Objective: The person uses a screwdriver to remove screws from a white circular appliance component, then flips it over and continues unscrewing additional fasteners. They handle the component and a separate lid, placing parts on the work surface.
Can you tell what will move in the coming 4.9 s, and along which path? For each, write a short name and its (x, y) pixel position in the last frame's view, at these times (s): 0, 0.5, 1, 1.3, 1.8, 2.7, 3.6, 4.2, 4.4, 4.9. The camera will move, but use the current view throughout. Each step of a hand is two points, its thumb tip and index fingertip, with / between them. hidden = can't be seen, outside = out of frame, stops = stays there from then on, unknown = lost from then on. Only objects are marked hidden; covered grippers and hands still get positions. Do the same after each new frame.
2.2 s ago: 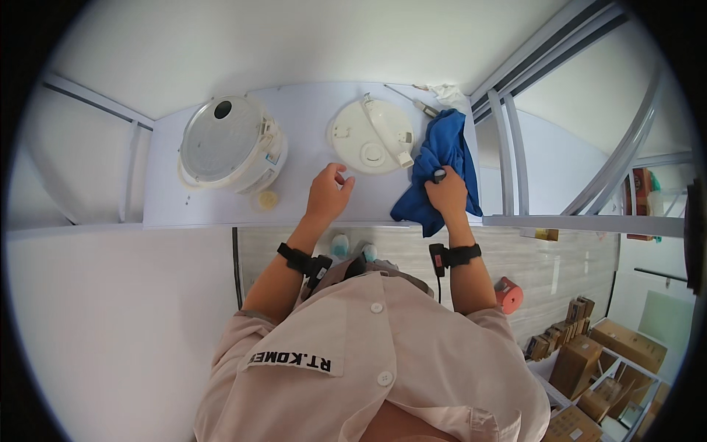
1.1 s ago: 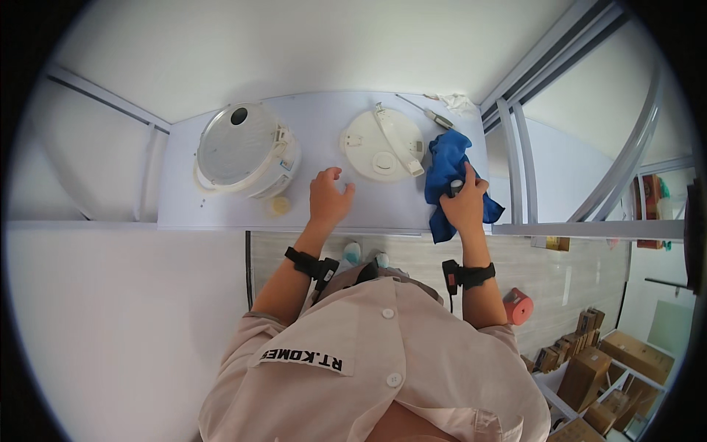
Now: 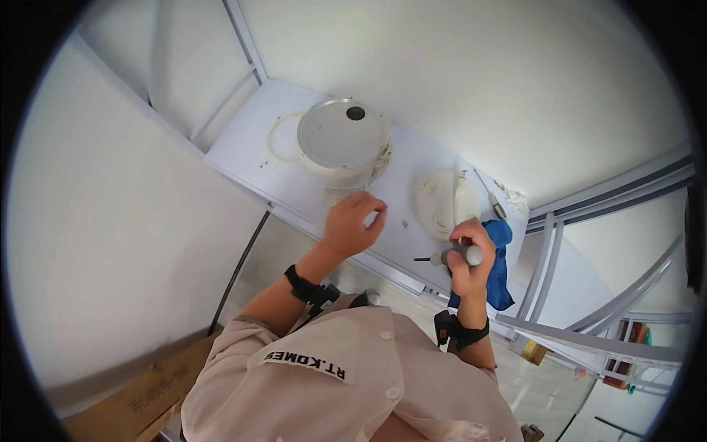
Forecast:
grey-handled screwdriver: (454, 256) (418, 179) (392, 159) (383, 158) (382, 154) (376, 151) (369, 134) (357, 131) (363, 137) (350, 134)
left hand: (382, 213)/(381, 208) (331, 168)/(328, 162) (352, 177)/(349, 169) (353, 180)/(350, 173) stops
right hand: (450, 250)/(453, 236) (432, 190)/(446, 173) (377, 162)/(417, 146) (369, 158)/(406, 146) (364, 151)/(402, 143) (345, 152)/(396, 131) (360, 137)/(391, 104) (351, 137)/(367, 105) (356, 141)/(377, 111) (349, 137)/(360, 109)

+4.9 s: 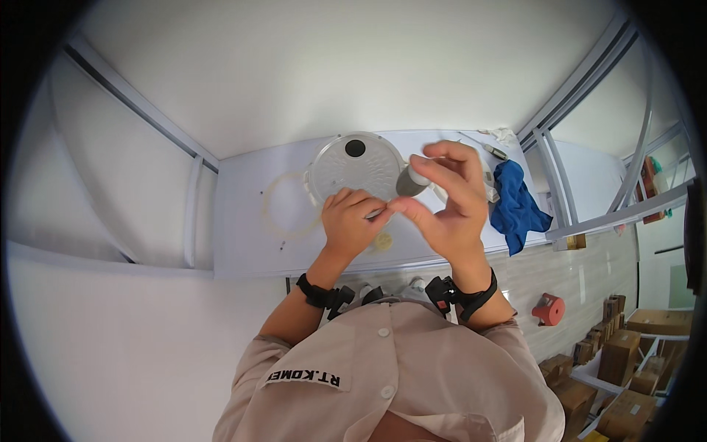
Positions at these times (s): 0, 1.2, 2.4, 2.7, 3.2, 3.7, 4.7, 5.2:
grey-handled screwdriver: (410, 183) (409, 182) (409, 181) (413, 176) (405, 178) (409, 174) (419, 168) (415, 171)
right hand: (405, 186)/(409, 155) (417, 178)/(425, 140) (421, 186)/(437, 139) (418, 181)/(436, 135) (413, 183)/(416, 137) (413, 182)/(421, 135) (418, 174)/(431, 133) (416, 175)/(423, 142)

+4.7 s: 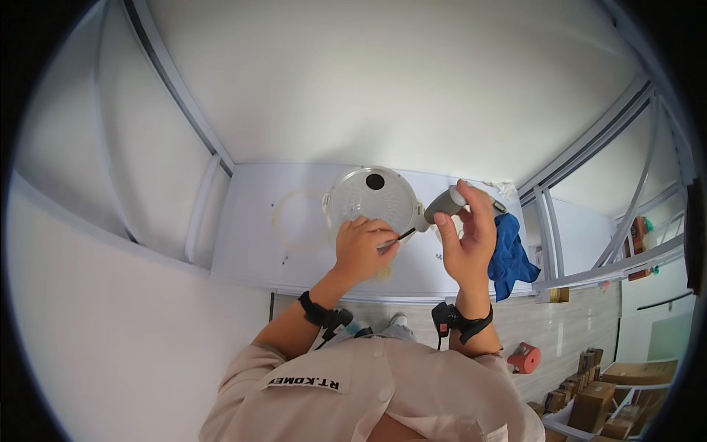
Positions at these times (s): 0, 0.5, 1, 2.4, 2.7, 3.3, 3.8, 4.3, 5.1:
grey-handled screwdriver: (436, 210) (433, 212) (435, 210) (440, 214) (437, 221) (457, 206) (473, 204) (473, 214) (466, 219)
left hand: (395, 245)/(393, 240) (394, 241)/(390, 239) (390, 241)/(389, 238) (392, 242)/(389, 239) (394, 241)/(387, 240) (396, 239)/(389, 239) (382, 233)/(382, 227) (393, 246)/(396, 235) (384, 254)/(387, 244)
right hand: (434, 215)/(452, 181) (432, 215)/(445, 188) (432, 216)/(443, 184) (437, 226)/(455, 182) (424, 237)/(456, 179) (445, 216)/(485, 167) (466, 207)/(501, 173) (463, 218)/(499, 185) (455, 226)/(492, 192)

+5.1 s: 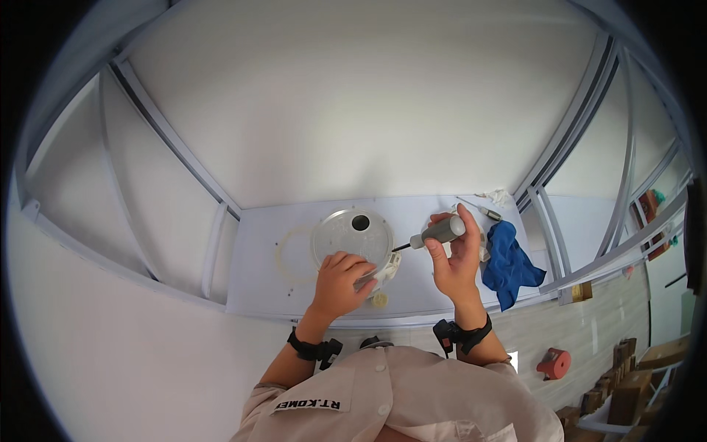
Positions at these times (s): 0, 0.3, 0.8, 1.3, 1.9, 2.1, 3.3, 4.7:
grey-handled screwdriver: (434, 234) (431, 234) (424, 234) (424, 231) (413, 231) (408, 226) (395, 226) (399, 230)
left hand: (372, 278)/(373, 268) (387, 263)/(385, 258) stops
right hand: (424, 243)/(455, 203) (420, 244)/(450, 203) (411, 245)/(436, 204) (412, 240)/(438, 203) (388, 247)/(418, 206) (383, 242)/(414, 201) (391, 235)/(391, 205) (400, 238)/(392, 210)

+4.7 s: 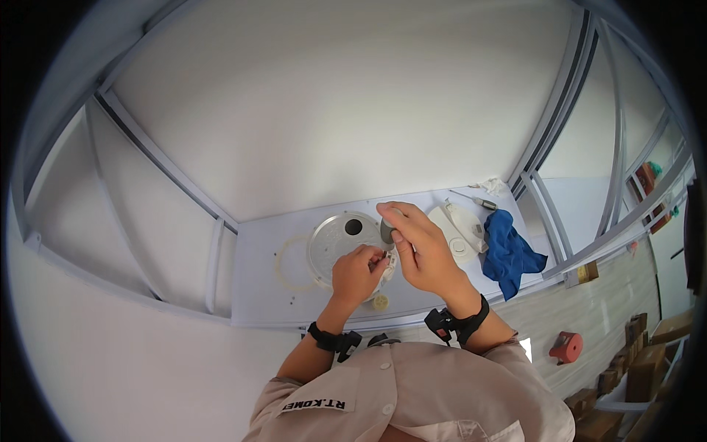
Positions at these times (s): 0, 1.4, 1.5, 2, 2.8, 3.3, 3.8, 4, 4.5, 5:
grey-handled screwdriver: (387, 231) (394, 231) (394, 230) (395, 230) (397, 226) (397, 229) (396, 229) (391, 232) (405, 221) (418, 215)
left hand: (386, 261)/(380, 259) (386, 260)/(379, 258) (387, 260)/(379, 258) (387, 260)/(381, 257) (387, 260)/(381, 256) (382, 260)/(377, 257) (383, 259)/(377, 257) (383, 258)/(376, 255) (382, 255)/(375, 254) (364, 258)/(363, 255)
right hand: (389, 239)/(377, 212) (392, 237)/(388, 209) (393, 234)/(389, 205) (396, 235)/(391, 208) (396, 239)/(393, 205) (399, 235)/(392, 206) (393, 237)/(391, 206) (387, 240)/(386, 206) (406, 222)/(417, 182) (423, 213)/(437, 181)

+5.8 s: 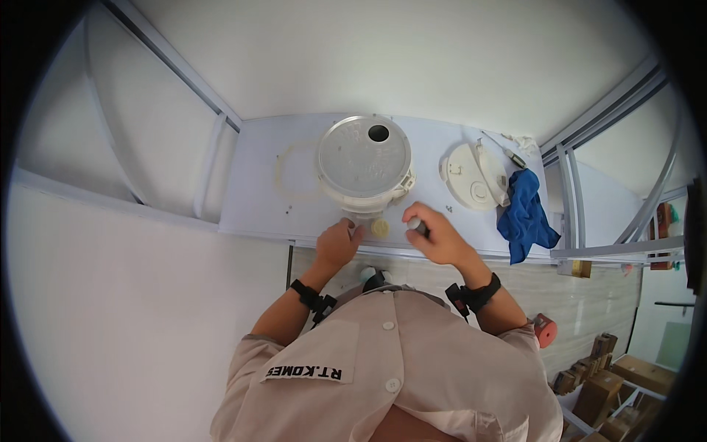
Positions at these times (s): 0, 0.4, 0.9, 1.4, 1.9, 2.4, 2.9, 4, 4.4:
grey-handled screwdriver: (416, 225) (393, 233) (391, 231) (398, 226) (448, 231) (487, 232) (484, 225) (430, 190) (428, 190)
small yellowish round cap: (379, 228) (381, 227) (379, 228) (383, 225) (435, 227) (480, 225) (476, 221) (485, 219) (485, 219)
left hand: (362, 230)/(353, 229) (360, 226)/(355, 227) (364, 232)/(361, 231) (368, 238)/(365, 236) (418, 233)/(413, 233) (467, 223)/(461, 219) (470, 218)/(470, 209) (406, 194)/(404, 174) (399, 209)/(403, 194)
right hand: (406, 237)/(405, 221) (383, 244)/(391, 222) (378, 239)/(382, 220) (383, 238)/(388, 219) (431, 240)/(440, 223) (476, 236)/(485, 218) (473, 230)/(479, 212) (420, 197)/(412, 170) (419, 195)/(411, 168)

